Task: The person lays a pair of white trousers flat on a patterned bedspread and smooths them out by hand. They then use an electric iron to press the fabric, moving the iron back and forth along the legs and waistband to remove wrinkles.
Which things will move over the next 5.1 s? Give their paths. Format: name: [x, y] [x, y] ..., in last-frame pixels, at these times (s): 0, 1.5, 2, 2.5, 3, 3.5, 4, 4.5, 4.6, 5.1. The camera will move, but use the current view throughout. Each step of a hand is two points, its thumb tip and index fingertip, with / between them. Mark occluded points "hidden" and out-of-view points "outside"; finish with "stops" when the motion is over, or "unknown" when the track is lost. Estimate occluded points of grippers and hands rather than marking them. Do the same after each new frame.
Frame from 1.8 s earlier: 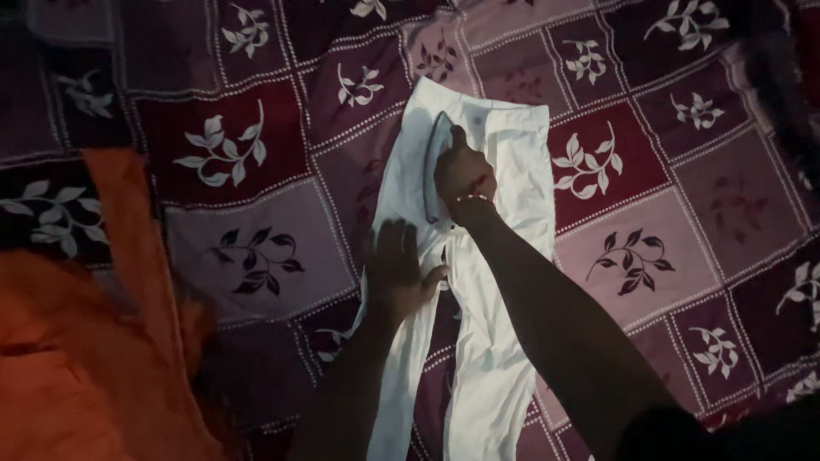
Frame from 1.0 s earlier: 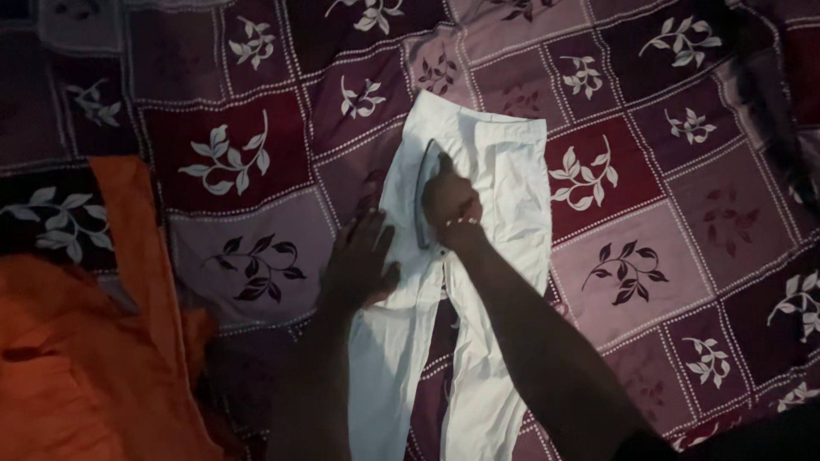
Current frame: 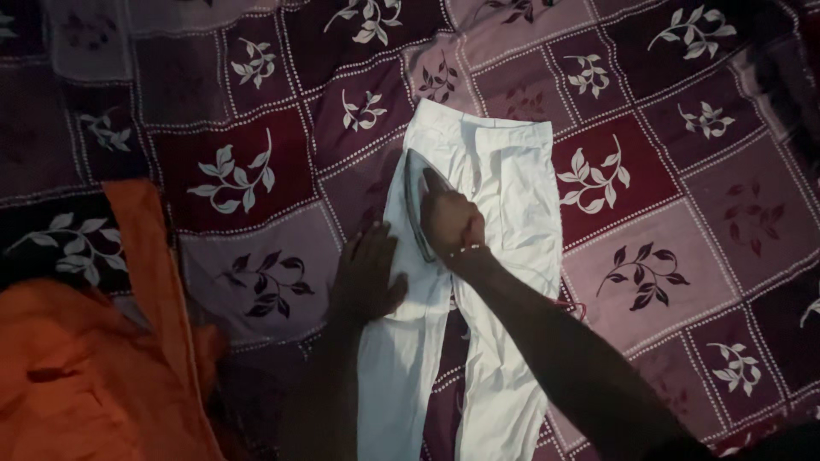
electric iron with red cord: [432, 207] [426, 216] [441, 260] [437, 260] [418, 306] [407, 295] [421, 276] [417, 278] [413, 290] [421, 284]
left hand: [402, 278]/[391, 237] [400, 272]/[382, 229] [397, 273]/[368, 226] [383, 334]/[347, 279] [382, 333]/[347, 275] [382, 333]/[345, 274] [381, 333]/[343, 273] [380, 329]/[342, 270] stops
right hand: [428, 198]/[429, 173] [423, 209]/[424, 183] [435, 257]/[430, 230] [431, 253]/[425, 225] [418, 303]/[411, 272] [404, 290]/[396, 261] [425, 274]/[419, 240] [416, 276]/[410, 242] [413, 291]/[407, 256] [422, 281]/[421, 267]

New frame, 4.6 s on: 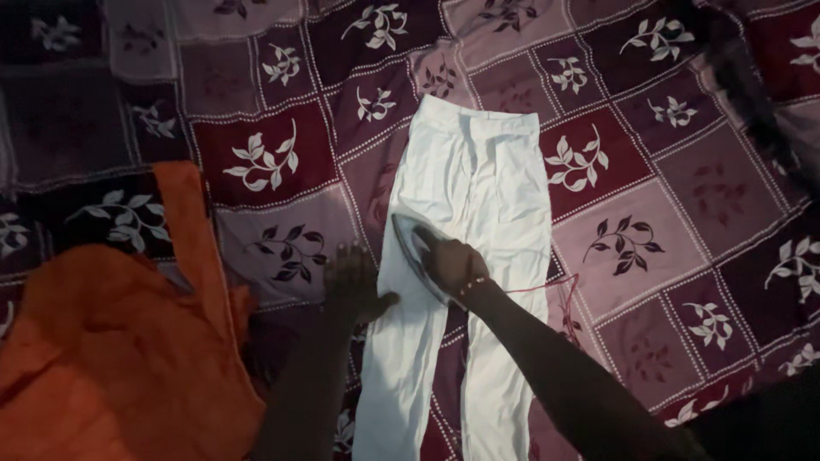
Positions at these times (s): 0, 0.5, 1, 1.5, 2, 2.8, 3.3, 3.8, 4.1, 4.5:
right hand: [426, 257]/[421, 228] [434, 252]/[433, 242] [424, 248]/[424, 223] [426, 257]/[421, 231] [428, 261]/[429, 228] [423, 247]/[425, 226] [420, 247]/[420, 222] [417, 255]/[417, 235] [423, 240]/[426, 219] [419, 258]/[420, 232]

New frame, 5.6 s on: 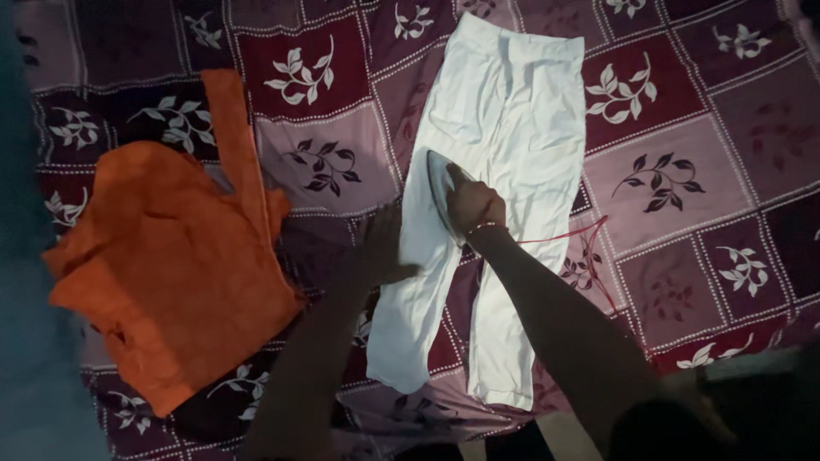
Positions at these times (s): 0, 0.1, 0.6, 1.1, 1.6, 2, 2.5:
electric iron with red cord: [452, 197] [454, 198] [455, 246] [495, 214] [470, 233] [439, 260] [433, 248]
left hand: [422, 272]/[395, 206] [417, 279]/[396, 211] [415, 282]/[391, 210] [435, 262]/[408, 208] [429, 295]/[402, 217] [415, 321]/[397, 236] [392, 316]/[386, 241]
right hand: [450, 191]/[451, 166] [453, 192]/[454, 168] [451, 244]/[450, 221] [492, 199]/[506, 187] [467, 219]/[481, 212] [433, 244]/[441, 234] [426, 238]/[434, 223]

